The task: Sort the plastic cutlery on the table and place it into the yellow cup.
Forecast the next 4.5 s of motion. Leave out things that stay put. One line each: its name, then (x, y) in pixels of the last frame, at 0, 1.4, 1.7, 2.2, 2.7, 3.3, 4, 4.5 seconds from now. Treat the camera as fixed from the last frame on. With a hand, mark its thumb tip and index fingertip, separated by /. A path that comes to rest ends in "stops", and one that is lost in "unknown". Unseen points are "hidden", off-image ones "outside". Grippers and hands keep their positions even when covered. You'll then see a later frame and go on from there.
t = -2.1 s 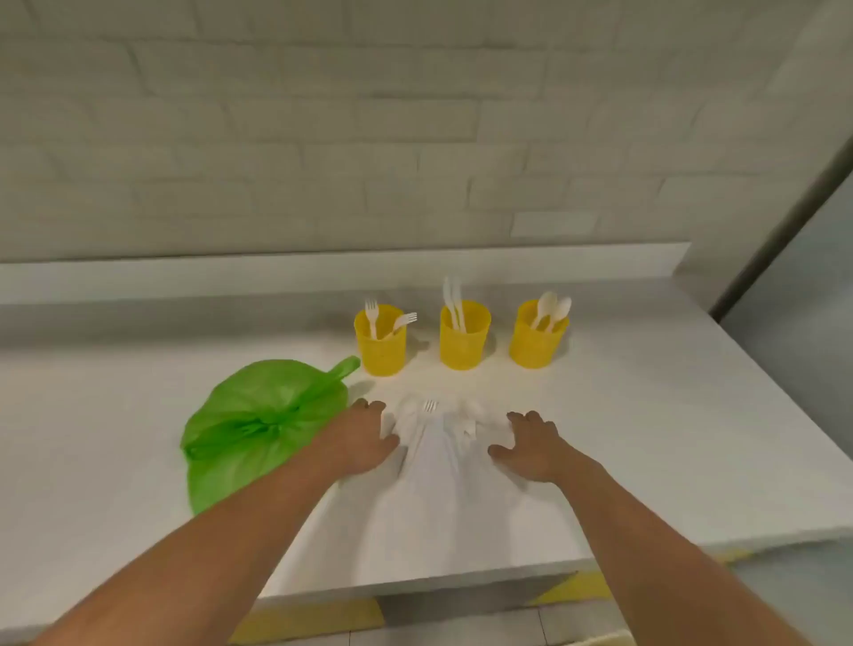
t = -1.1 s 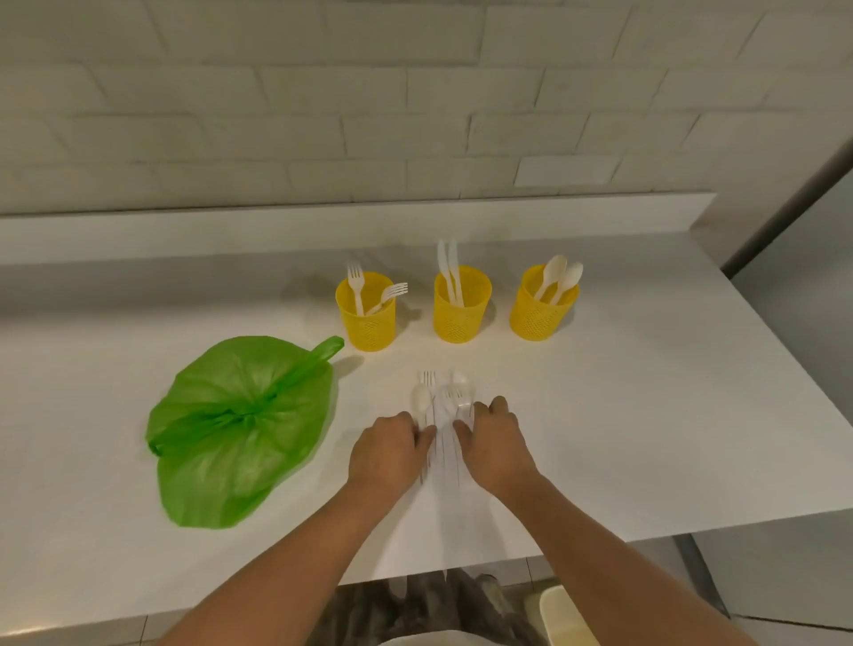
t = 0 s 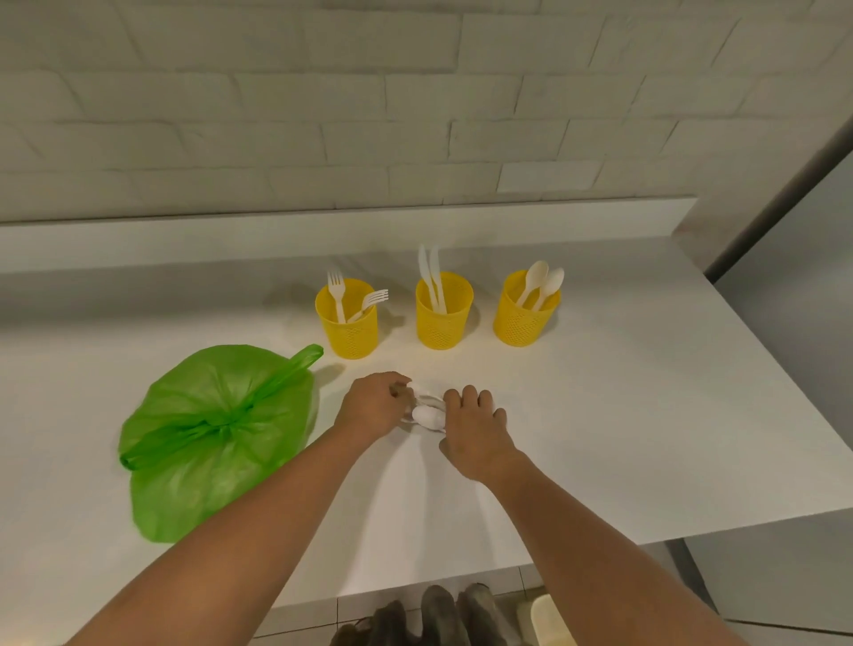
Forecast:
bunch of white plastic cutlery: (426, 413) (514, 307) (537, 288) (546, 296) (474, 263) (469, 246) (437, 274) (433, 269)
white plastic spoons: hidden hidden hidden hidden hidden hidden (478, 242) (461, 246)
left hand: (403, 391)/(410, 384) (446, 320)/(489, 315) (507, 257)/(501, 253) (521, 233)/(520, 238) (495, 242)/(500, 248) (479, 233)/(499, 256) (450, 251)/(462, 261) (455, 247)/(465, 262)
right hand: (446, 437)/(455, 407) (472, 294)/(481, 327) (491, 303)/(503, 314) (508, 313)/(532, 324) (490, 266)/(475, 286) (493, 254)/(467, 263) (476, 269)/(463, 260) (465, 267)/(452, 262)

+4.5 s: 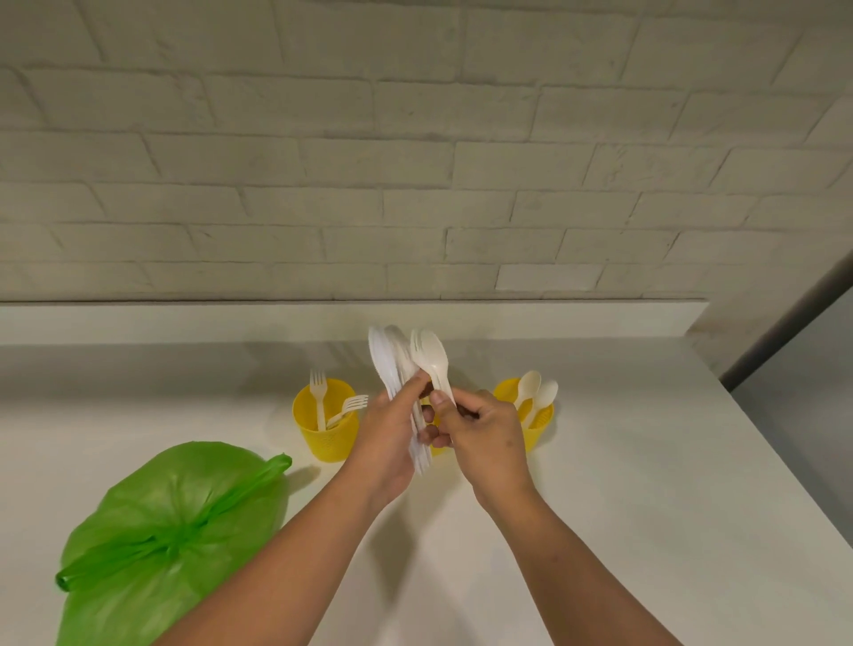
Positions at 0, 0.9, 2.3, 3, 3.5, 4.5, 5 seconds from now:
bunch of white plastic cutlery: (404, 393) (420, 391) (440, 376) (438, 388) (449, 385) (456, 400) (456, 394)
white plastic spoons: (435, 370) (477, 332) (488, 354) (539, 341) (518, 374) (516, 390) (516, 390)
left hand: (428, 370)/(442, 382) (451, 392)/(438, 398) (456, 380)/(454, 383) (457, 374)/(457, 403) (472, 375)/(474, 388) (451, 390)/(478, 415) (462, 375)/(471, 384)
right hand: (437, 393)/(423, 388) (453, 345)/(452, 346) (502, 350)/(468, 351) (537, 347)/(533, 348) (516, 384)/(529, 355) (460, 380)/(448, 384) (461, 371)/(441, 380)

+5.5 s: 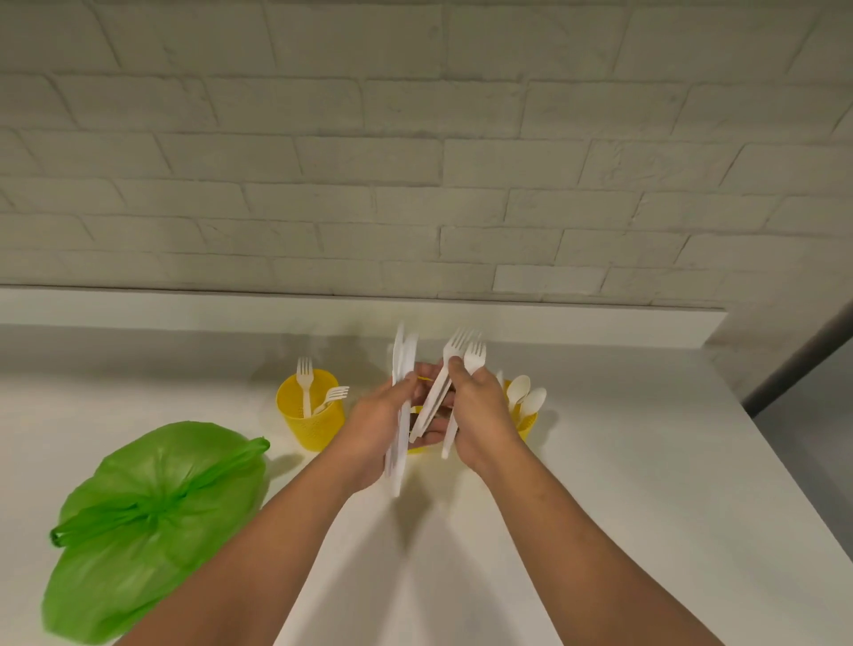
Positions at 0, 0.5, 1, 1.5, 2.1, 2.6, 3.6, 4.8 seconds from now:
bunch of white plastic cutlery: (420, 397) (413, 411) (382, 418) (364, 395) (353, 364) (299, 336) (312, 373) (316, 391)
white plastic knives: hidden hidden hidden hidden (434, 351) (425, 341) (416, 379) (416, 379)
left hand: (418, 375)/(443, 391) (423, 388)/(433, 406) (391, 397)/(391, 423) (374, 386)/(392, 403) (354, 373)/(334, 327) (299, 341)/(310, 366) (314, 375)/(309, 383) (306, 368)/(298, 366)
right hand: (452, 360)/(421, 371) (418, 365)/(418, 358) (390, 380)/(382, 385) (359, 429)/(346, 408) (411, 357)/(415, 379) (403, 338)/(400, 346) (322, 335)/(365, 324) (323, 400)/(320, 395)

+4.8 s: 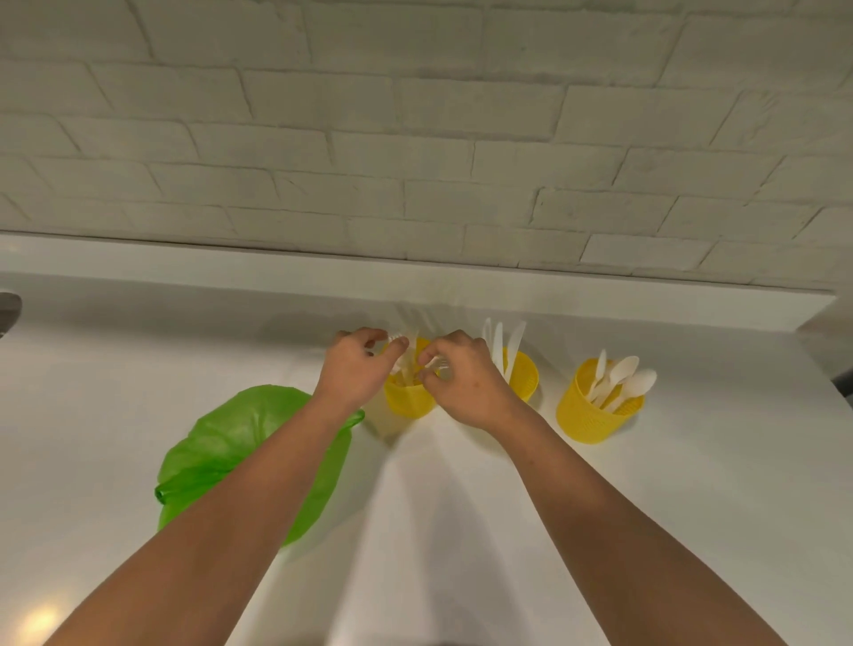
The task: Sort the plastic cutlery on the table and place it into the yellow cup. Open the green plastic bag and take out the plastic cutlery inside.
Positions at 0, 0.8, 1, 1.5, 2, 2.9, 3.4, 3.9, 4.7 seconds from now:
green plastic bag: (237, 459) (276, 480) (294, 489) (439, 531) (546, 540) (544, 540) (549, 536) (557, 554) (556, 550)
left hand: (403, 339)/(388, 335) (241, 465)/(230, 441) (264, 482)/(256, 450) (439, 511)/(411, 488) (550, 513)/(518, 504) (531, 463)/(531, 466) (518, 439)/(518, 439) (607, 478)/(580, 474) (652, 475)/(629, 418)
right hand: (424, 373)/(420, 368) (291, 500)/(281, 472) (316, 505)/(307, 487) (498, 523)/(479, 508) (643, 522)/(607, 461) (665, 536)/(667, 531) (662, 497)/(643, 474) (663, 489)/(644, 464) (644, 506)/(658, 497)

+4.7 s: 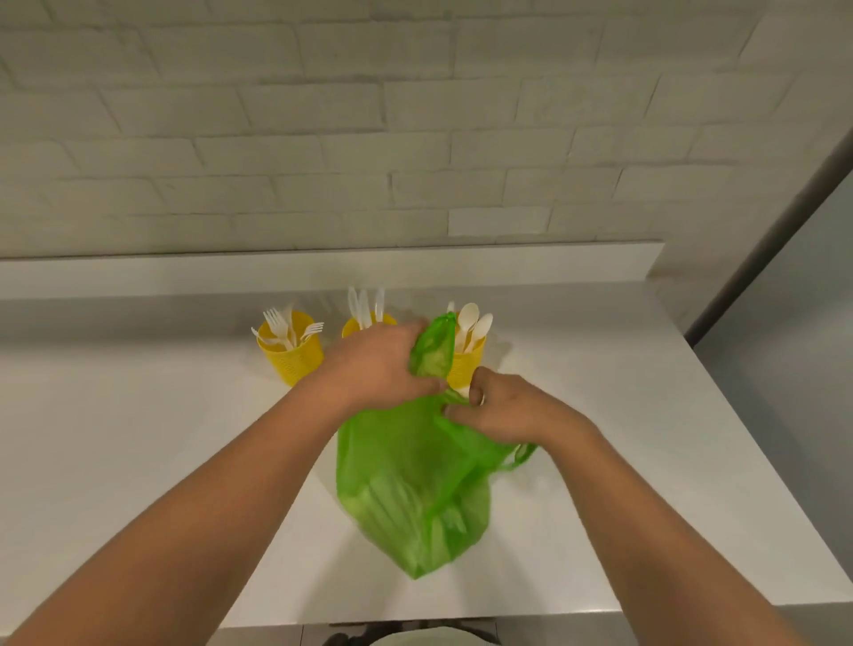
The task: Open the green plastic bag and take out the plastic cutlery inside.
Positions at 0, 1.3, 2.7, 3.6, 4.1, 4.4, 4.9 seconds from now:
green plastic bag: (416, 473) (406, 450) (410, 440) (409, 452) (406, 433) (402, 440) (410, 448)
left hand: (443, 379)/(433, 341) (303, 382)/(306, 387) (337, 386)/(355, 378) (335, 403)/(323, 406) (340, 392)/(337, 370) (343, 375)/(352, 363) (360, 407)/(370, 364)
right hand: (443, 408)/(468, 405) (509, 413)/(495, 367) (489, 387)/(477, 400) (472, 408)/(473, 413) (487, 399)/(474, 396) (481, 404)/(473, 402) (413, 439)/(437, 398)

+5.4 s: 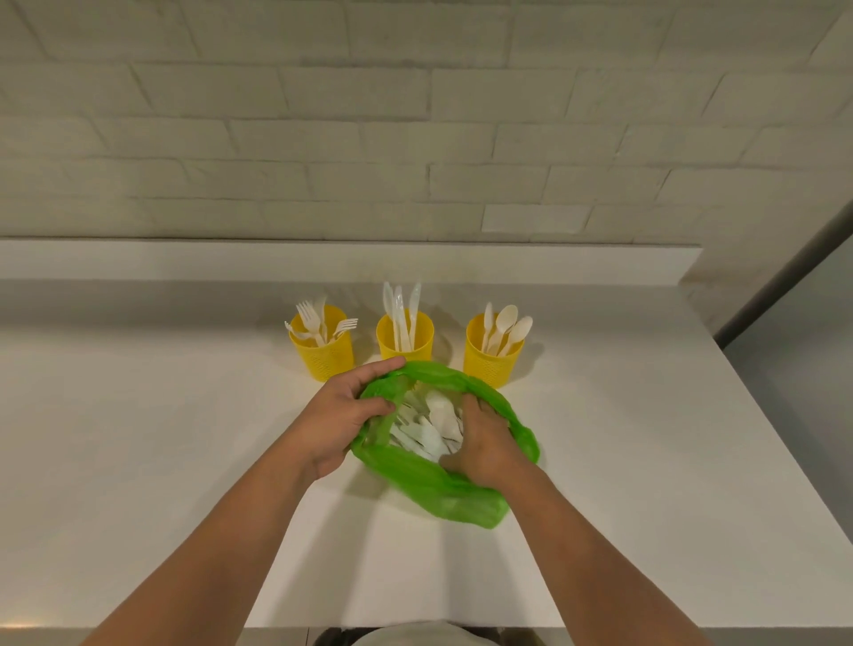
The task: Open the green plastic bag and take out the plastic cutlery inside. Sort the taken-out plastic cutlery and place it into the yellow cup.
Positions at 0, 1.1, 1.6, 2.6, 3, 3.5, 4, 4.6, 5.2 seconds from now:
handful of white plastic cutlery: (432, 426) (391, 423) (369, 389) (439, 360) (450, 278) (286, 273) (125, 264) (71, 235) (81, 229)
left hand: (393, 410)/(406, 363) (374, 383)/(379, 358) (422, 410)/(432, 396) (459, 347)/(472, 343) (422, 324)/(450, 325) (417, 318)/(432, 329) (354, 321)/(381, 322) (330, 321)/(348, 310) (324, 314)/(341, 307)
right hand: (435, 465)/(457, 406) (442, 453)/(454, 423) (448, 451)/(459, 430) (437, 412)/(441, 418) (436, 318)/(441, 329) (383, 378)/(395, 333) (362, 339)/(364, 319) (370, 329)/(350, 331) (371, 321)/(357, 315)

